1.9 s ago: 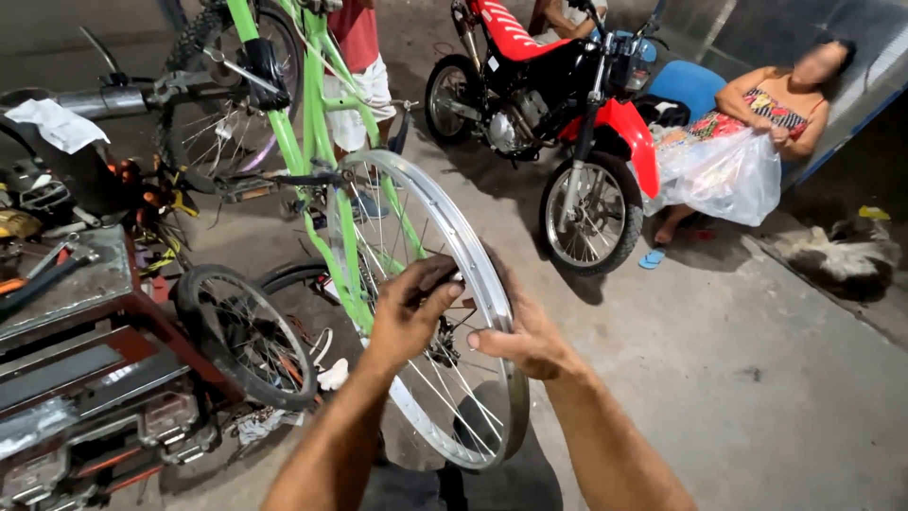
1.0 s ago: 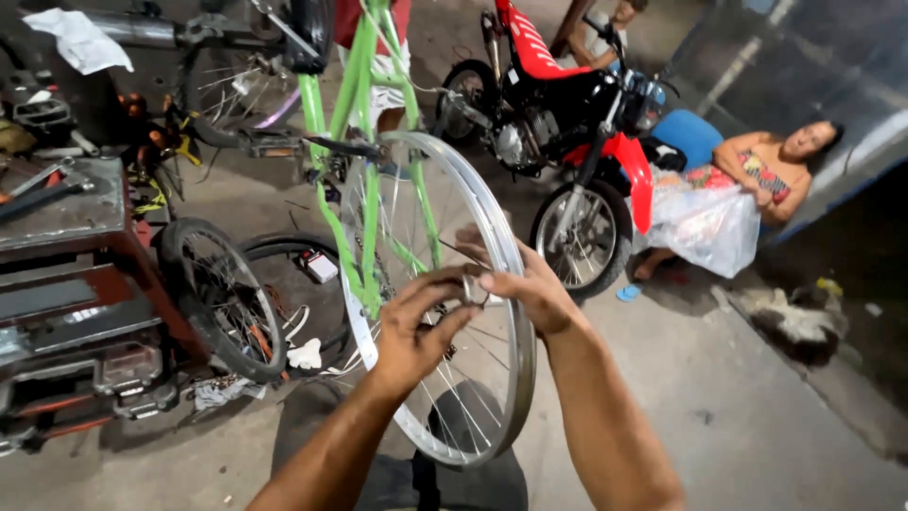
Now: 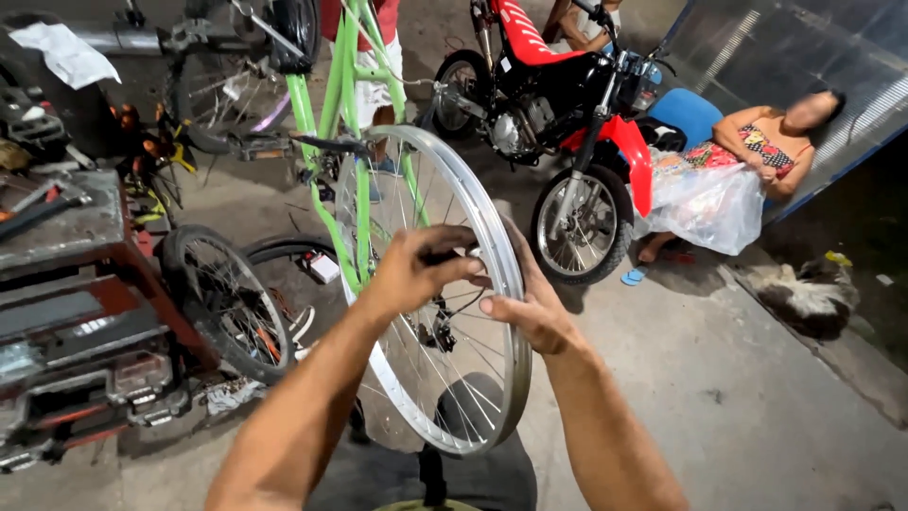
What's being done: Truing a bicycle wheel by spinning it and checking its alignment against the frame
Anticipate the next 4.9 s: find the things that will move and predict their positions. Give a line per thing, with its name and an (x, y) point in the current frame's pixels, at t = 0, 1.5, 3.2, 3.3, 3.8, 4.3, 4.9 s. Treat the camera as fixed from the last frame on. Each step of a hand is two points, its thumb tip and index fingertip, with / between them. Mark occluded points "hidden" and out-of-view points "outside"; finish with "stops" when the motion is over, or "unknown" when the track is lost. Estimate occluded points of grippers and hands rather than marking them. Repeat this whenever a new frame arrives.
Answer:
silver tireless bicycle wheel: (433, 290) (412, 317) hidden (437, 302) (466, 302) (467, 294) (428, 291)
small round metal spoke wrench: (470, 254) (364, 138) (378, 158) (392, 198) (445, 317) (451, 302) (417, 257)
left hand: (481, 271)/(478, 243) (378, 144)/(361, 127) (398, 171)/(385, 164) (406, 196)/(394, 193) (451, 322)/(466, 312) (459, 318)/(465, 310) (421, 252)/(421, 255)
right hand: (467, 306)/(485, 206) (494, 406)/(454, 400) unknown

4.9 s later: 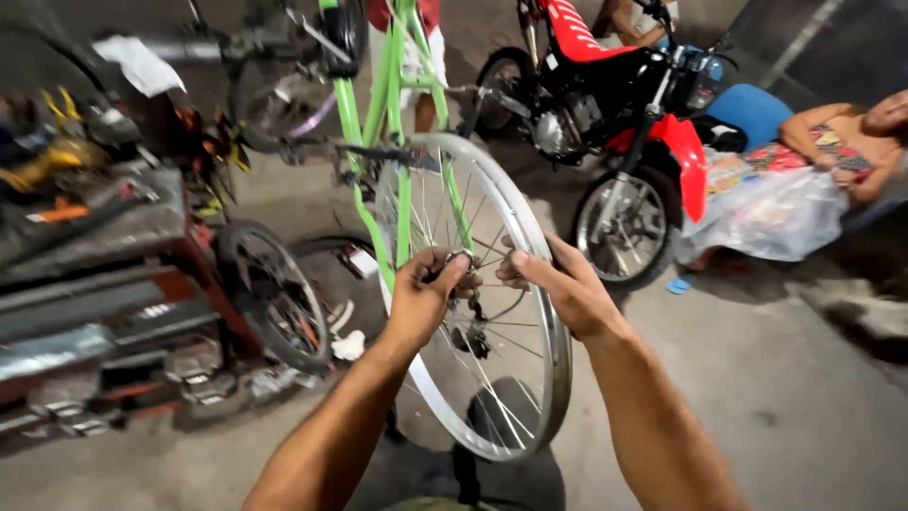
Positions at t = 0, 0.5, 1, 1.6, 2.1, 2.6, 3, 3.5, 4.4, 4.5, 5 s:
silver tireless bicycle wheel: (471, 298) (455, 295) (449, 290) (452, 284) (439, 293) (457, 293) (482, 295) (496, 303) (513, 312) (510, 309) (521, 318)
small round metal spoke wrench: (461, 261) (483, 254) (486, 252) (498, 287) (498, 285) (508, 284) (508, 290) (507, 311) (504, 306) (506, 310) (499, 314)
left hand: (466, 257)/(466, 259) (471, 253)/(473, 247) (504, 263)/(480, 242) (513, 303)/(494, 277) (517, 300)/(497, 273) (518, 308)/(509, 280) (525, 304)/(513, 288) (514, 315)/(511, 301) (507, 316)/(509, 297) (504, 314)/(510, 303) (507, 318)/(508, 291)
right hand: (515, 254)/(507, 247) (512, 276)/(514, 232) (527, 302)/(533, 280) (570, 232)/(528, 214) (525, 314)/(525, 295) (526, 322)/(531, 292) (511, 330)/(536, 274) (523, 339)/(560, 265) (534, 349)/(555, 290) (532, 353)/(550, 286) (547, 362)/(549, 288)

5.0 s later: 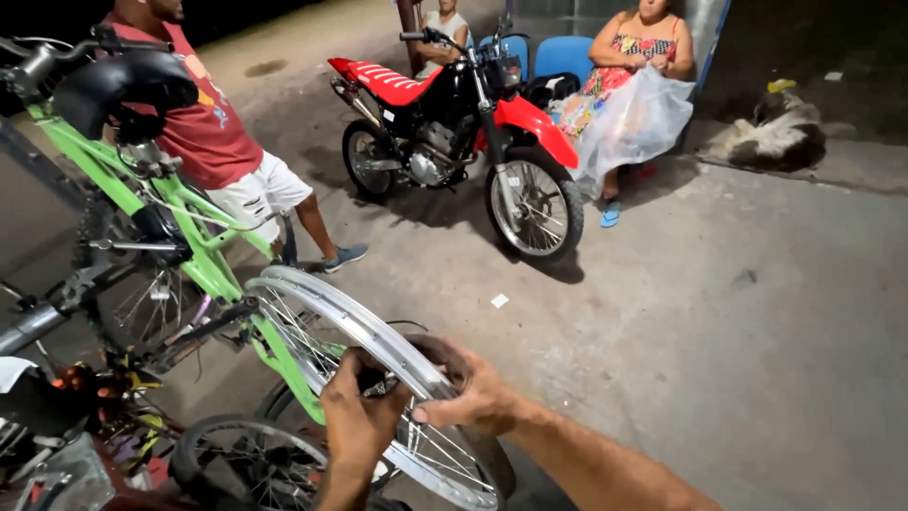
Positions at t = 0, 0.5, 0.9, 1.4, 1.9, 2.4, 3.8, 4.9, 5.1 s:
silver tireless bicycle wheel: (380, 389) (377, 382) (379, 379) (386, 381) (361, 395) (340, 404) (378, 393) (357, 409) (353, 410)
small round metal spoke wrench: (390, 383) (380, 382) (384, 385) (358, 381) (383, 390) (336, 346) (374, 360) (346, 351) (352, 347)
left hand: (400, 381)/(386, 358) (391, 384)/(380, 370) (398, 386)/(369, 362) (378, 380)/(378, 375) (392, 400)/(386, 388) (353, 356)/(326, 343) (402, 361)/(384, 345) (367, 356)/(341, 342) (370, 360)/(347, 337)
right hand: (419, 414)/(397, 342) (403, 407)/(391, 350) (418, 412)/(389, 336) (418, 424)/(397, 343) (395, 425)/(372, 344) (366, 387)/(345, 325) (411, 428)/(390, 333) (375, 378)/(367, 323) (368, 384)/(360, 333)

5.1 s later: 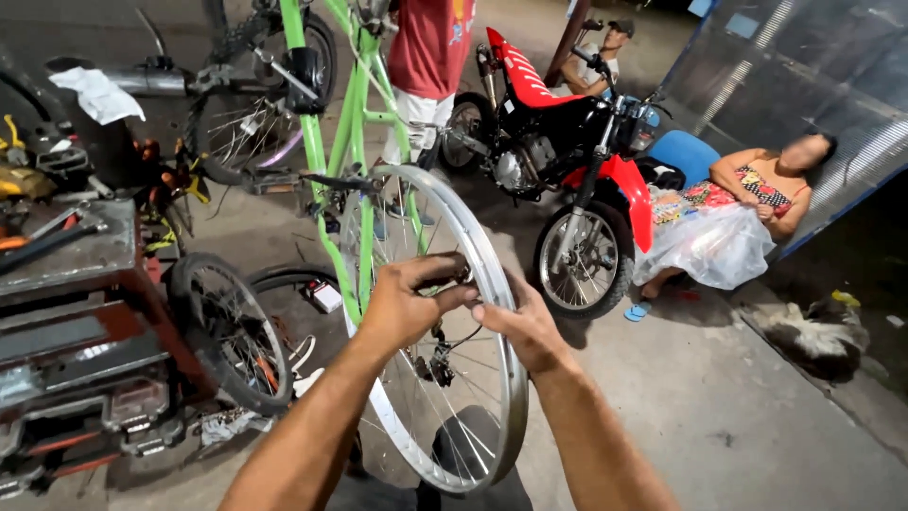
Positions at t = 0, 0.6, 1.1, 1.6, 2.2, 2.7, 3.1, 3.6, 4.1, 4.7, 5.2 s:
small round metal spoke wrench: (463, 275) (467, 281) (457, 288) (470, 300) (456, 256) (464, 279) (470, 289) (469, 288) (452, 270) (463, 270) (467, 281)
left hand: (471, 296)/(462, 264) (477, 288)/(462, 286) (483, 293)/(466, 275) (482, 309)/(470, 292) (470, 273)/(454, 252) (475, 294)/(460, 282) (485, 298)/(475, 290) (484, 304)/(473, 281) (464, 289)/(450, 272) (470, 287)/(462, 257) (485, 289)/(464, 275)
right hand: (467, 314)/(469, 268) (469, 314)/(494, 264) (472, 322)/(488, 247) (482, 340)/(506, 268) (484, 372)/(480, 311) (484, 344)/(501, 282) (480, 344)/(503, 266) (484, 361)/(503, 266) (467, 300)/(464, 272) (477, 308)/(480, 259) (472, 315)/(498, 255)

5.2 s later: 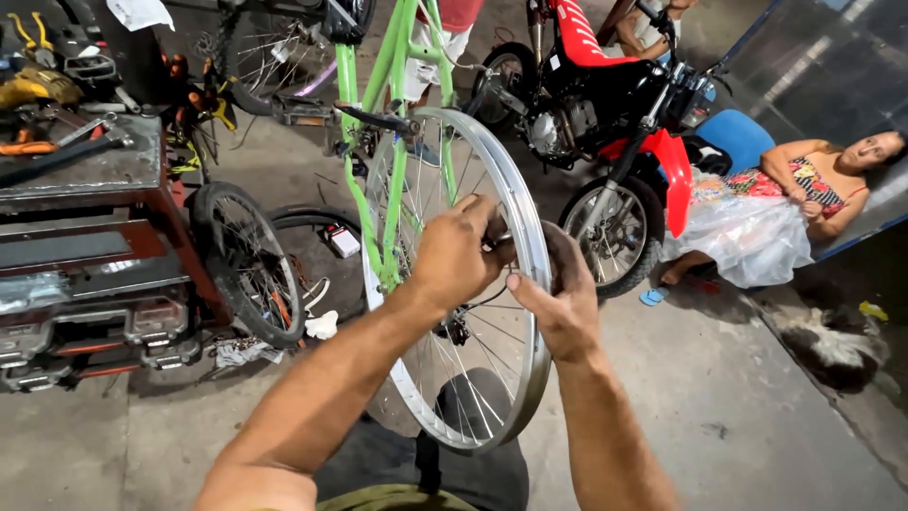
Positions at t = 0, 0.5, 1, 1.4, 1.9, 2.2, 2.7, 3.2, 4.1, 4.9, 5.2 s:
silver tireless bicycle wheel: (457, 281) (467, 278) (462, 281) (462, 284) (470, 283) (463, 286) (474, 286) (470, 290) (459, 289) (470, 290) (470, 290)
small round metal spoke wrench: (497, 243) (507, 254) (498, 243) (501, 251) (501, 244) (497, 259) (495, 264) (503, 270) (485, 217) (495, 239) (497, 259)
left hand: (514, 253)/(494, 235) (496, 260)/(500, 256) (514, 258)/(499, 230) (504, 269)/(494, 253) (516, 264)/(490, 241) (510, 262)/(499, 253) (516, 278)/(492, 253) (512, 282)/(499, 269) (497, 237)/(481, 210) (515, 270)/(493, 235) (507, 270)/(489, 260)
right hand: (501, 279)/(534, 219) (512, 290)/(542, 221) (508, 299)/(534, 223) (506, 301)/(535, 241) (507, 292)/(535, 221) (504, 293)/(543, 242) (508, 322)/(534, 223) (506, 312)/(545, 232) (508, 341)/(507, 276) (504, 360)/(516, 288) (508, 306)/(542, 248)

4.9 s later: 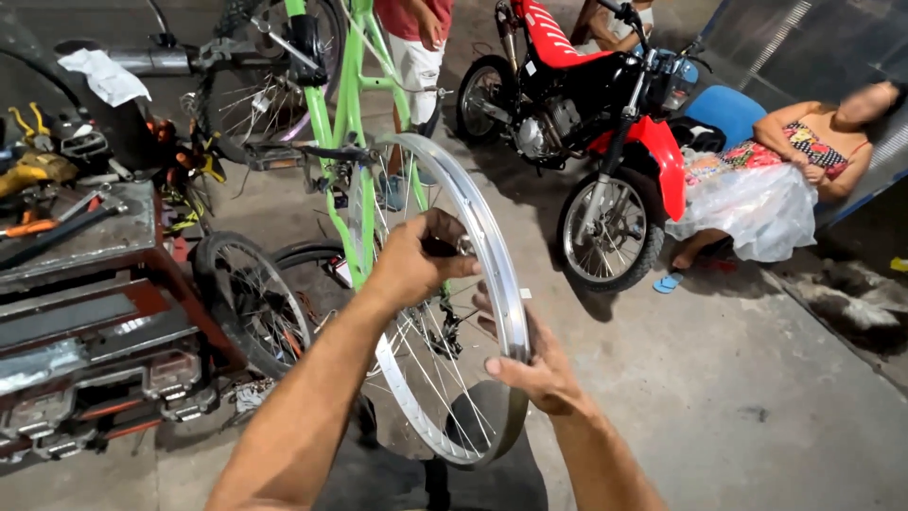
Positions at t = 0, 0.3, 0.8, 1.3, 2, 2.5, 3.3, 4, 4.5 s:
silver tireless bicycle wheel: (444, 298) (442, 298) (449, 297) (465, 296) (481, 296) (482, 296) (478, 309) (474, 305) (461, 313)
small round metal spoke wrench: (463, 246) (469, 265) (454, 260) (461, 268) (454, 273) (466, 279) (450, 269) (417, 271) (417, 230)
left hand: (484, 273)/(462, 242) (481, 274)/(461, 266) (490, 275)/(467, 256) (474, 272)/(462, 272) (478, 284)/(455, 258) (478, 284)/(474, 277) (462, 276)/(462, 273) (417, 275)/(412, 274) (437, 237)/(409, 231)
right hand: (483, 362)/(490, 290) (480, 309)/(509, 248) (473, 325)/(491, 237) (487, 308)/(501, 253) (498, 315)/(499, 245) (497, 312)/(504, 250) (494, 326)/(493, 256) (499, 336)/(481, 268) (493, 365)/(474, 296)

